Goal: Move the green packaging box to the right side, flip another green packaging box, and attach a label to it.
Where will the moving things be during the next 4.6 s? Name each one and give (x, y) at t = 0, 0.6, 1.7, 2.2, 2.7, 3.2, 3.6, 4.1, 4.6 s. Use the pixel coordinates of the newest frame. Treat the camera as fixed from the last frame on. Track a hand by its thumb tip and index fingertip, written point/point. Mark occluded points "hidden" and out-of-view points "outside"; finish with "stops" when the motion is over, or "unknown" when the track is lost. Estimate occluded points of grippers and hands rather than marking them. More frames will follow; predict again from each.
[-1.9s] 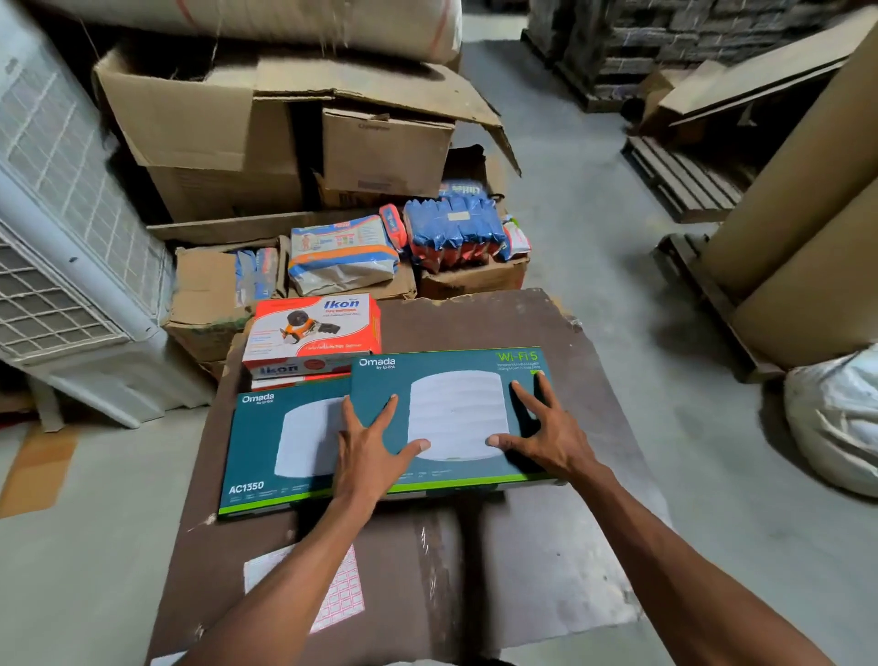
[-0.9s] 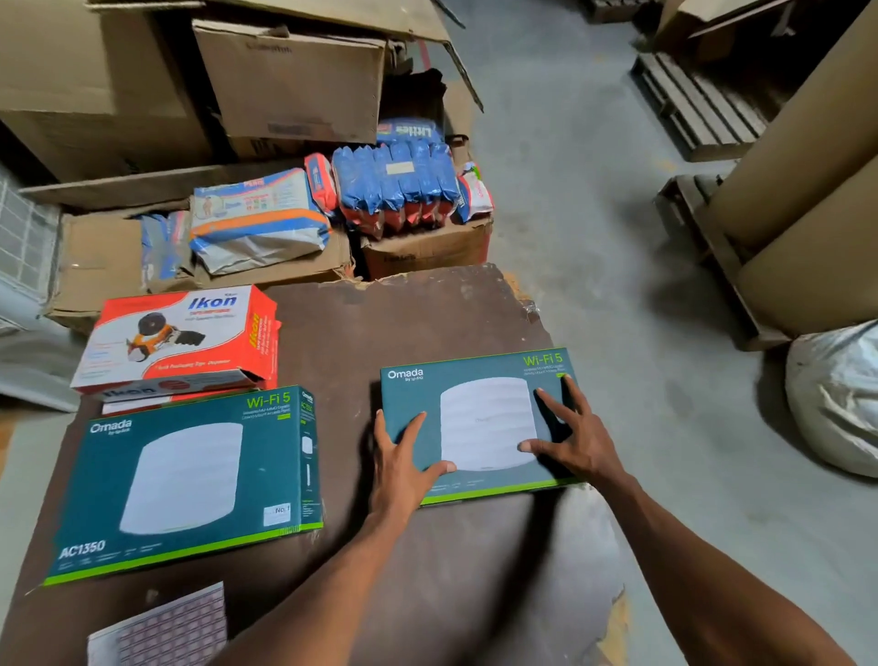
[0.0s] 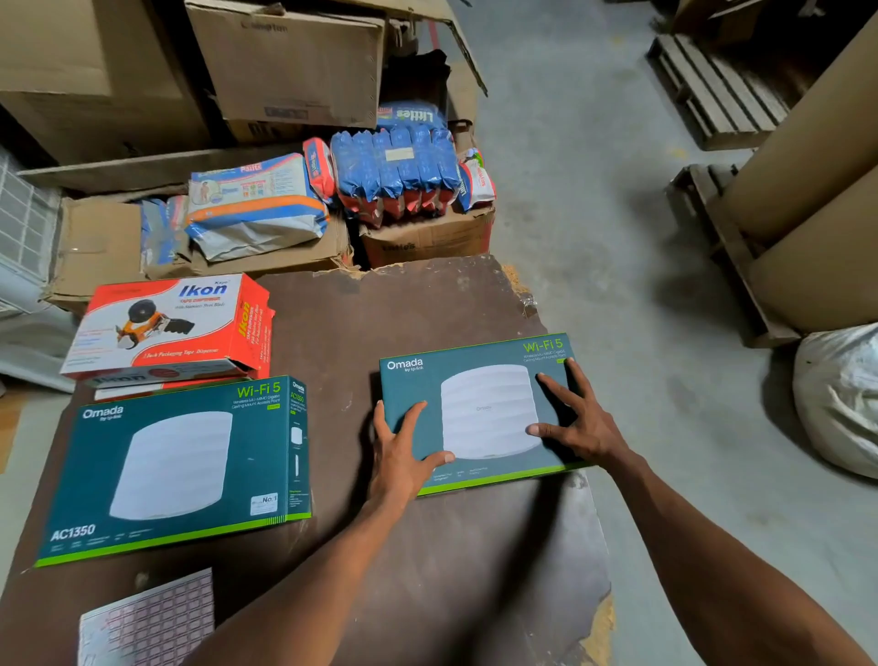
green Omada Wi-Fi box: (173, 467) (173, 467) (173, 467) (173, 467) (180, 464) (176, 470) (155, 483) (143, 485) (157, 443)
left hand: (452, 456)/(423, 403) (450, 454)/(421, 403) (332, 506)/(320, 463) (153, 570)/(141, 535) (116, 559)/(91, 512) (114, 564)/(88, 520) (95, 567)/(63, 499) (67, 543)/(27, 475) (141, 483)/(109, 404)
right hand: (528, 430)/(540, 375) (526, 430)/(541, 377) (402, 483)/(419, 447) (239, 569)/(252, 527) (207, 550)/(226, 506) (208, 533)/(235, 492) (177, 522)/(222, 481) (171, 490)/(201, 446) (177, 463)/(197, 414)

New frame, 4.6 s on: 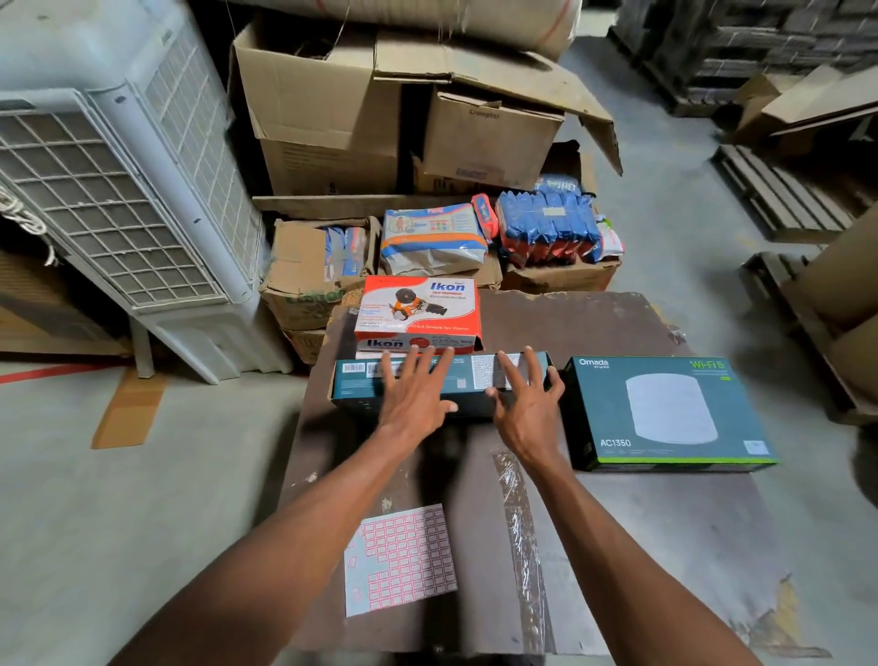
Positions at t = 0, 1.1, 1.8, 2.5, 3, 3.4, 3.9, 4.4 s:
green Omada Wi-Fi box: (442, 384) (446, 372) (409, 391) stops
left hand: (458, 403)/(447, 342) (419, 374)/(405, 324) (395, 351)/(394, 306) (387, 358)/(388, 324) (385, 355)/(391, 323) (388, 361)/(391, 334) stops
right hand: (492, 390)/(503, 358) (510, 354)/(532, 314) (432, 373)/(435, 323) (435, 368)/(436, 328) (429, 371)/(419, 328) (432, 372)/(423, 336) (391, 541)/(383, 547) (370, 556)/(360, 552)

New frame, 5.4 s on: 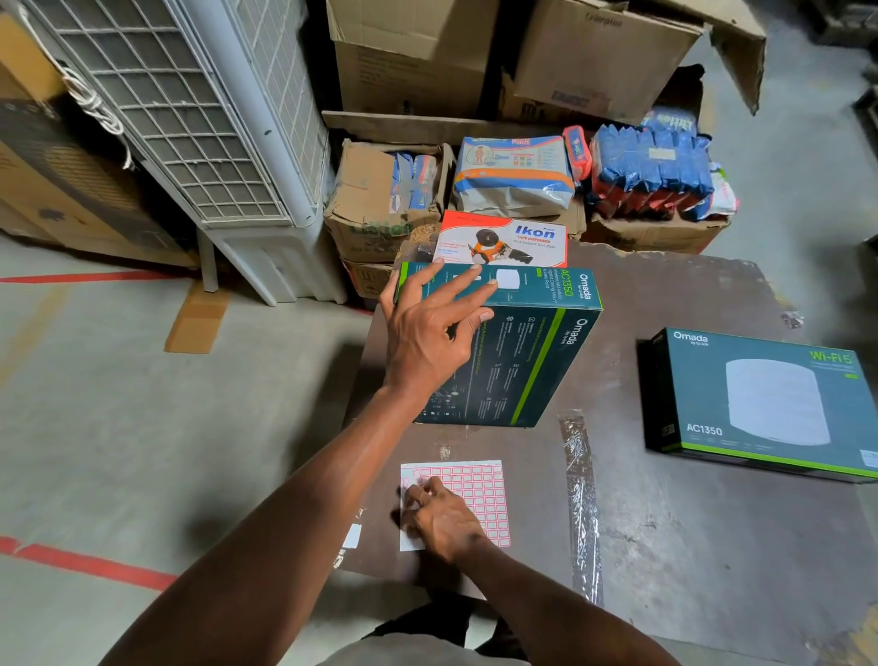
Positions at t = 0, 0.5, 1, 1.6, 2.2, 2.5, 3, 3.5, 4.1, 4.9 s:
small red and white label: hidden hidden hidden (515, 320) (485, 316) (484, 314) (494, 304) stops
left hand: (485, 307)/(489, 279) (485, 308)/(488, 278) (485, 309)/(488, 280) (484, 307)/(486, 278) (471, 310)/(485, 285) (467, 317)/(487, 285) (468, 315)/(484, 287) (475, 312)/(488, 280) (484, 309)/(489, 283) (464, 331)/(466, 282)
right hand: (419, 528)/(409, 520) (426, 535)/(413, 513) (419, 538)/(418, 514) (517, 320)/(529, 322) (509, 310)/(500, 277) (497, 309)/(493, 275) (500, 301)/(507, 265) (506, 314)/(505, 299) (501, 311)/(501, 292) (489, 339)/(497, 259)

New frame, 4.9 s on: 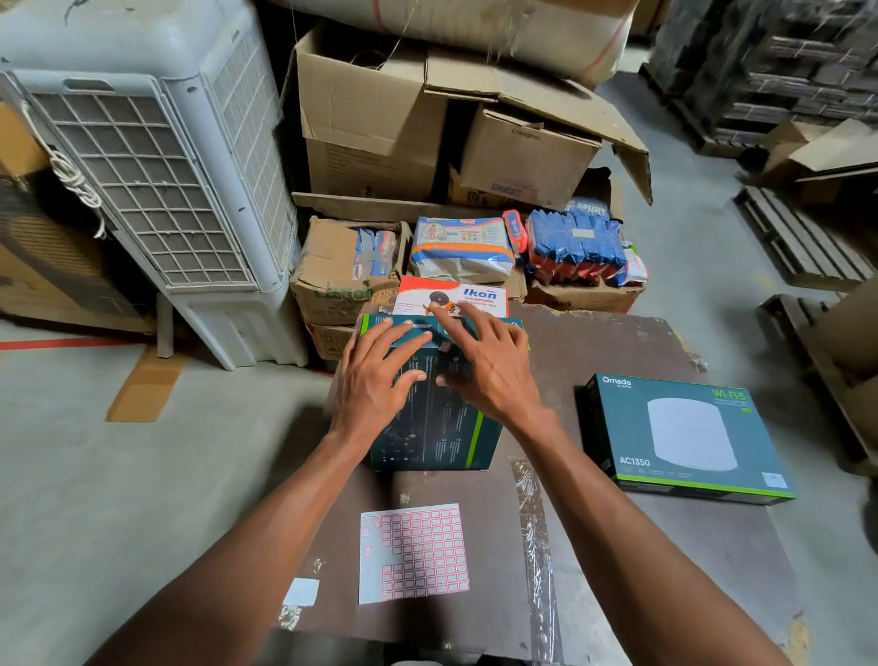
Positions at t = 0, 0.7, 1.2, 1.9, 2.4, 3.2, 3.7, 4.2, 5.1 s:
green Omada Wi-Fi box: (438, 394) (438, 395) (447, 394) (448, 409) (450, 411) (461, 409) (449, 366) (475, 384) (478, 388)
left hand: (418, 372)/(418, 330) (417, 375)/(363, 309) (406, 400)/(383, 395) (455, 398)/(476, 358) (463, 411)/(465, 358) (415, 407)/(398, 356) (398, 331)/(376, 289) (441, 329)/(444, 305) (471, 347)/(479, 322)
right hand: (439, 378)/(443, 311) (428, 375)/(421, 308) (449, 362)/(438, 303) (526, 435)/(542, 383) (472, 428)/(487, 360) (444, 400)/(431, 354) (492, 375)/(506, 322) (518, 392)/(531, 344) (524, 371)/(556, 332)

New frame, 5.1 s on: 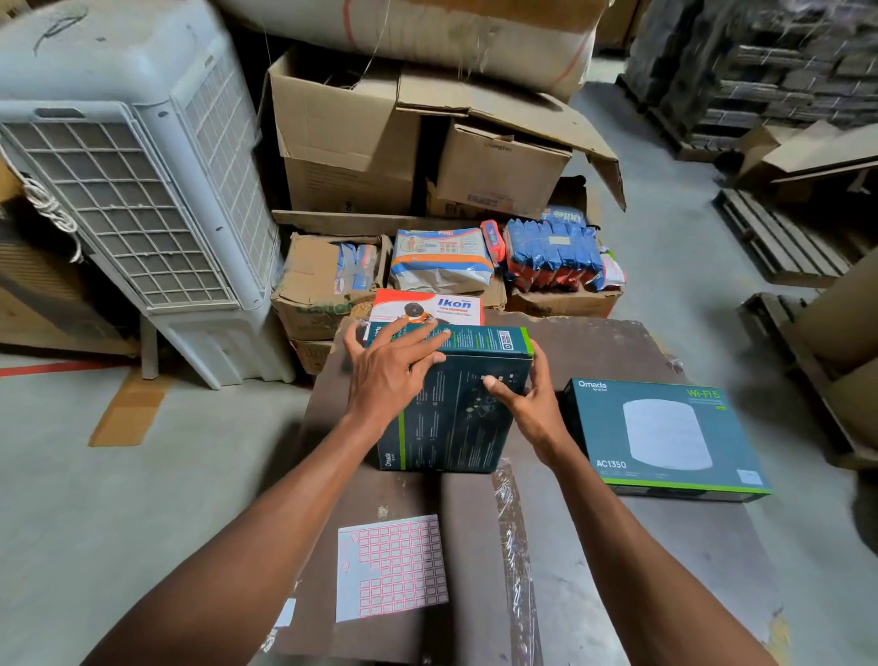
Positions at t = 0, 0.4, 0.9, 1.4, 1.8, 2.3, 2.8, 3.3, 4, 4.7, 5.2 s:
left hand: (435, 356)/(442, 332) (432, 360)/(443, 332) (433, 359)/(442, 330) (425, 364)/(434, 332) (412, 368)/(415, 341) (425, 375)/(434, 347) (432, 368)/(436, 344) stops
right hand: (488, 378)/(520, 338) (492, 372)/(535, 328) (482, 363)/(478, 336) (480, 371)/(482, 339) (476, 371)/(479, 342) (477, 376)/(480, 350) (465, 378)/(462, 351) (464, 377)/(466, 343) (460, 403)/(462, 387) (350, 562)/(345, 560) (356, 562)/(354, 545)

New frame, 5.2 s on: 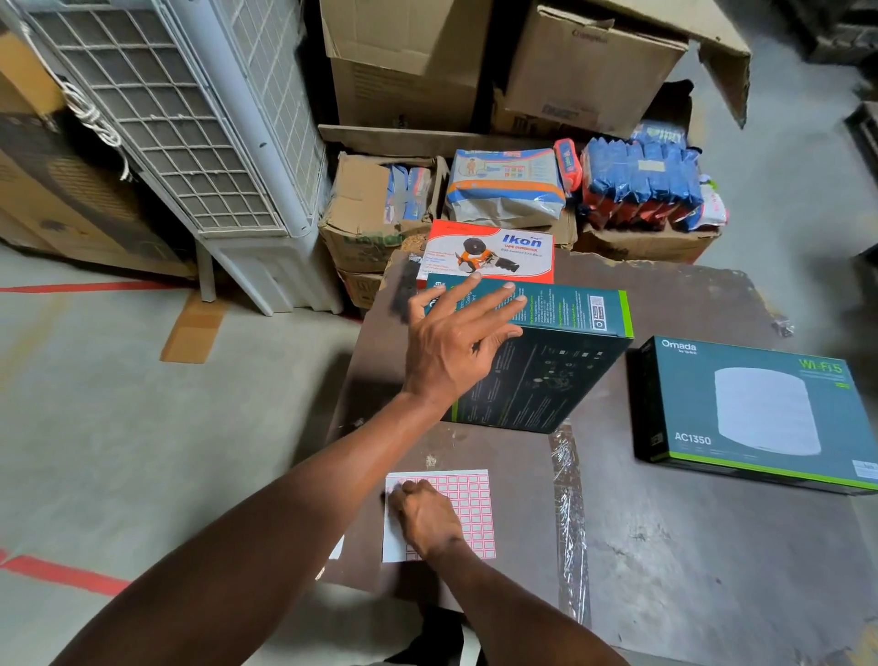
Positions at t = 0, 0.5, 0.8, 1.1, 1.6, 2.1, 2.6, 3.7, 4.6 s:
right hand: (403, 508)/(401, 491) (405, 513)/(395, 491) (406, 520)/(396, 492) (405, 519)/(393, 488) (408, 521)/(396, 487) (399, 526)/(393, 495) (402, 520)/(395, 490) (407, 510)/(394, 490) (408, 509)/(393, 485)

